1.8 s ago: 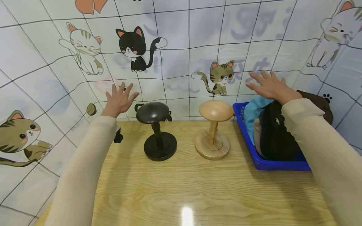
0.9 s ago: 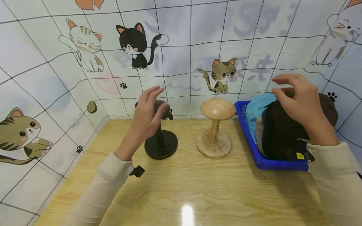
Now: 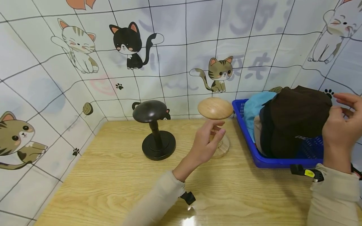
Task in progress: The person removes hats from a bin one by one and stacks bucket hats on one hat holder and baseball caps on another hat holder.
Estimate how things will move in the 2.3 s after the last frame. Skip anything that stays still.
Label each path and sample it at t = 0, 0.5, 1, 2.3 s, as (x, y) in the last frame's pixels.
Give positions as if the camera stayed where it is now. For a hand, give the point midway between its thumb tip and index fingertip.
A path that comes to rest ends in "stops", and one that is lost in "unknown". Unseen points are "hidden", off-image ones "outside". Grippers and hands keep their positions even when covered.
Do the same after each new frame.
left hand: (227, 127) (244, 134) (257, 145) (258, 142)
right hand: (342, 96) (338, 101) (332, 103) (340, 101)

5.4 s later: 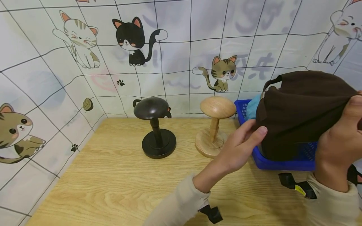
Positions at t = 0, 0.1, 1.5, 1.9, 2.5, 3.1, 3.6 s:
brown baseball cap: (303, 108) (294, 109) (242, 125) (235, 124) (231, 124) (225, 122) (221, 121)
left hand: (268, 127) (267, 125) (218, 101) (216, 101) (212, 105) (205, 104) (198, 105)
right hand: (354, 94) (346, 95) (281, 101) unknown

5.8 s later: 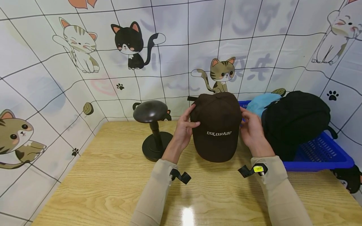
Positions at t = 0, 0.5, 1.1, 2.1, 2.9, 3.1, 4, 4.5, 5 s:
left hand: (200, 112) (200, 114) (201, 116) (200, 121) (198, 120) (199, 120) (193, 118) (189, 111) (204, 108)
right hand: (241, 108) (240, 110) (240, 111) (240, 115) (240, 116) (239, 115) (242, 112) (254, 104) (263, 95)

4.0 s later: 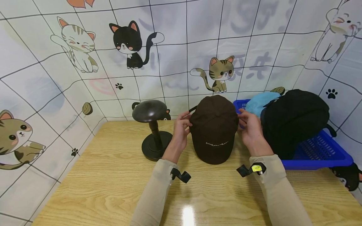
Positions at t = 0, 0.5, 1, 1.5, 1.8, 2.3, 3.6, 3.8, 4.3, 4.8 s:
black baseball cap: (292, 120) (292, 120) (292, 120) (292, 120) (292, 120) (290, 121) (294, 120) (297, 119) (303, 117) (311, 112)
left hand: (193, 117) (188, 111) (203, 107) (244, 130) (257, 145) (262, 152) stops
right hand: (241, 111) (253, 103) (262, 94) (302, 92) (328, 94) (328, 104) (336, 107) (341, 105) (353, 96) outside

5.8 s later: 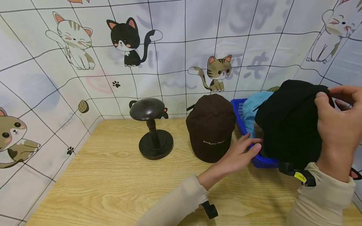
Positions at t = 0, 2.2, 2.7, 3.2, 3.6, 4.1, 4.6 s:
black baseball cap: (291, 121) (288, 129) (290, 125) (279, 115) (263, 111) (244, 109) (232, 114)
left hand: (264, 143) (259, 137) (256, 131) (241, 123) (226, 115) (208, 108) (202, 99)

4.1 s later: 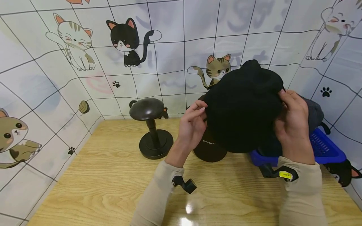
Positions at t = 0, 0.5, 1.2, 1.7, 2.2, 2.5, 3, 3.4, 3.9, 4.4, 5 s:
black baseball cap: (243, 108) (231, 113) (220, 117) (217, 116) (215, 115) (215, 114) (214, 114) (213, 115) (214, 116) (214, 118) (215, 119)
left hand: (207, 107) (200, 98) (197, 102) (193, 100) (193, 100) (192, 99) (191, 98) (190, 101) (190, 105) (192, 110) (192, 112)
right hand: (284, 94) (269, 95) (250, 99) (249, 99) (247, 103) (246, 100) (243, 102) (243, 103) (243, 106) (241, 111) (239, 114)

